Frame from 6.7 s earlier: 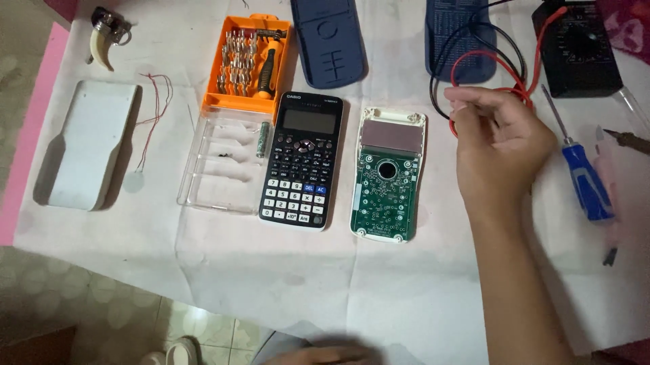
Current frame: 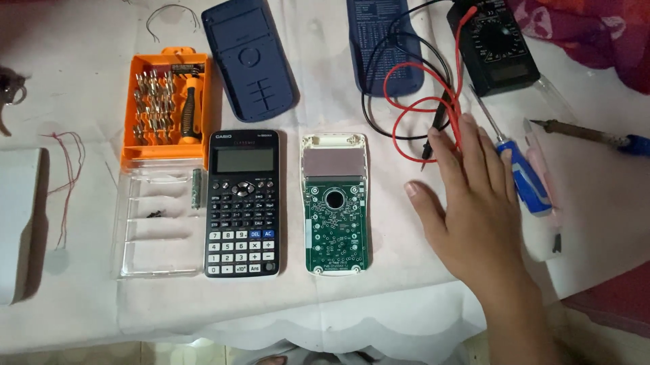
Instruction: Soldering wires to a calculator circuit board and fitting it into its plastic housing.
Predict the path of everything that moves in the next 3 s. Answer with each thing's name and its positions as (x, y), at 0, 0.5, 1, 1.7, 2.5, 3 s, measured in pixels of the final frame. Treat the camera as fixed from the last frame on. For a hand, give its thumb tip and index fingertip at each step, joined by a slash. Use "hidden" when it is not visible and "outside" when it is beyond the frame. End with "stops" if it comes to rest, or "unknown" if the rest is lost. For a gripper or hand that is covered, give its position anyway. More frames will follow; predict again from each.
white calculator slide cover: (15, 223) (15, 223) (15, 223) (15, 223) (15, 223) outside
right hand: (414, 187)/(432, 130) (415, 187)/(435, 133) (454, 216)/(461, 192) (463, 292)/(466, 278) (482, 289)/(466, 272) (486, 297)/(472, 286)

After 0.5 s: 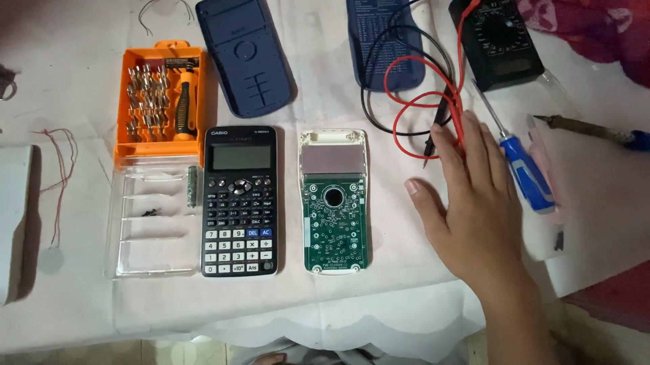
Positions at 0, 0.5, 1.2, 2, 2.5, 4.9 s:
black Casio calculator with white back: (240, 201) (240, 201) (240, 201) (240, 201) (240, 201) (350, 249)
white calculator slide cover: (12, 221) (12, 221) (12, 221) (12, 221) outside (310, 279)
right hand: (415, 183)/(435, 128) (454, 214)/(462, 189) (463, 291)/(466, 275) (482, 286)/(465, 269) (486, 295)/(472, 283) (295, 200)/(376, 68)

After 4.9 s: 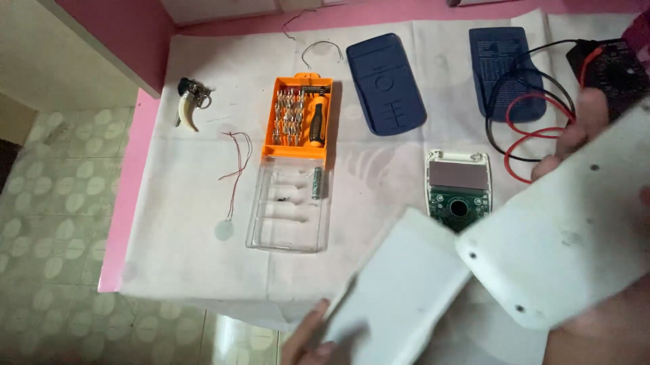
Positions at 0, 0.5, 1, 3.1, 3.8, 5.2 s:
black Casio calculator with white back: (574, 223) (550, 234) (492, 270) (223, 193) stops
right hand: (512, 187)/(579, 97) (621, 166)/(611, 115) (498, 222)/(521, 167) (588, 309)/(584, 296) (565, 286)/(579, 280) (565, 289)/(572, 284)

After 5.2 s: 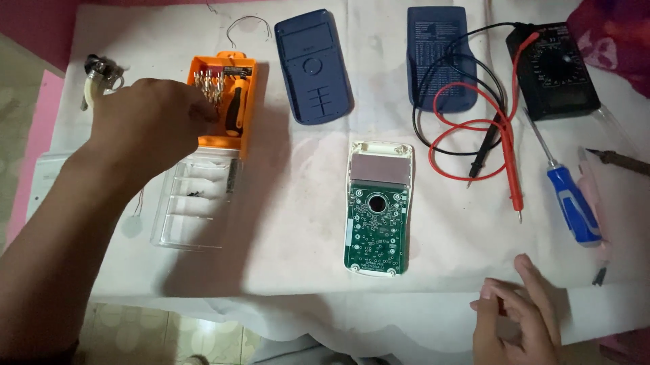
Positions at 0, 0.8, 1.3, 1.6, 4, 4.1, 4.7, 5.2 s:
blue-handled soldering iron: (625, 162) (625, 162) (625, 162) (625, 162) hidden hidden hidden (547, 194)
left hand: (211, 123)/(211, 121) (207, 119)/(210, 120) (181, 133)/(197, 139) (249, 248)/(245, 245) (276, 270)/(281, 262) (281, 263)/(280, 261) (276, 268)/(279, 261) (203, 202)/(224, 178)
right hand: (482, 288)/(488, 282) (485, 285)/(489, 283) (495, 286)/(488, 283) (520, 275)/(520, 278) unknown

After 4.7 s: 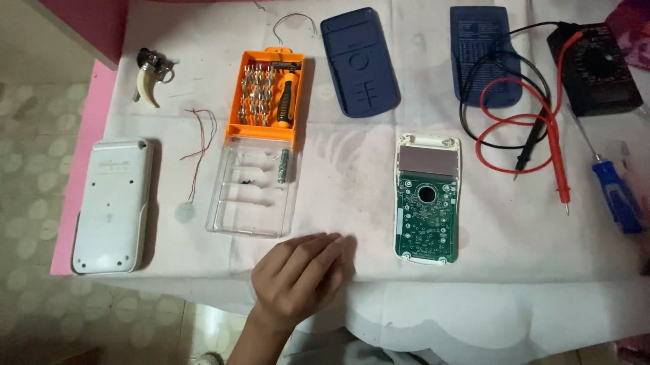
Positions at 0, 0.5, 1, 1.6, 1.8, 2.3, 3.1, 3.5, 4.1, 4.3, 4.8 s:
blue-handled soldering iron: hidden (620, 178) (568, 156) (539, 155) (539, 157) (550, 159) (580, 165) (591, 164) (598, 158) (610, 158) (620, 121)
thin red wire: (208, 140) (208, 140) (208, 140) (208, 140) (208, 140) hidden hidden (165, 97) (349, 134) (412, 147) (414, 141)
left hand: (341, 249)/(341, 243) (265, 186)/(285, 164) (268, 187)/(283, 175) (153, 119)/(158, 97) (176, 122)/(175, 112) (185, 113)/(214, 115) (188, 110)/(202, 117) (145, 82)/(150, 75) (382, 167)/(380, 157) (406, 138)/(409, 138) (412, 128)/(410, 121)

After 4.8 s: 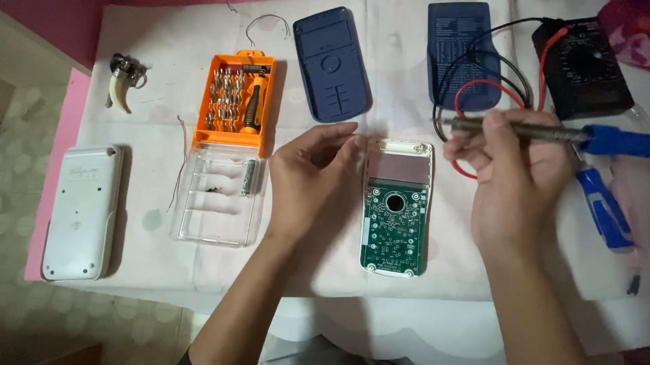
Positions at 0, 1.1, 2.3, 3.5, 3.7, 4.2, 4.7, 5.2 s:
blue-handled soldering iron: (569, 135) (493, 118) (480, 122) (473, 124) stops
thin red wire: (366, 152) (358, 155) (359, 161) (362, 164) stops
left hand: (360, 138)/(362, 131) (347, 138)/(360, 138) stops
right hand: (491, 117)/(495, 120) (421, 117)/(427, 119) (411, 124)/(416, 125) (407, 125)/(412, 129) stops

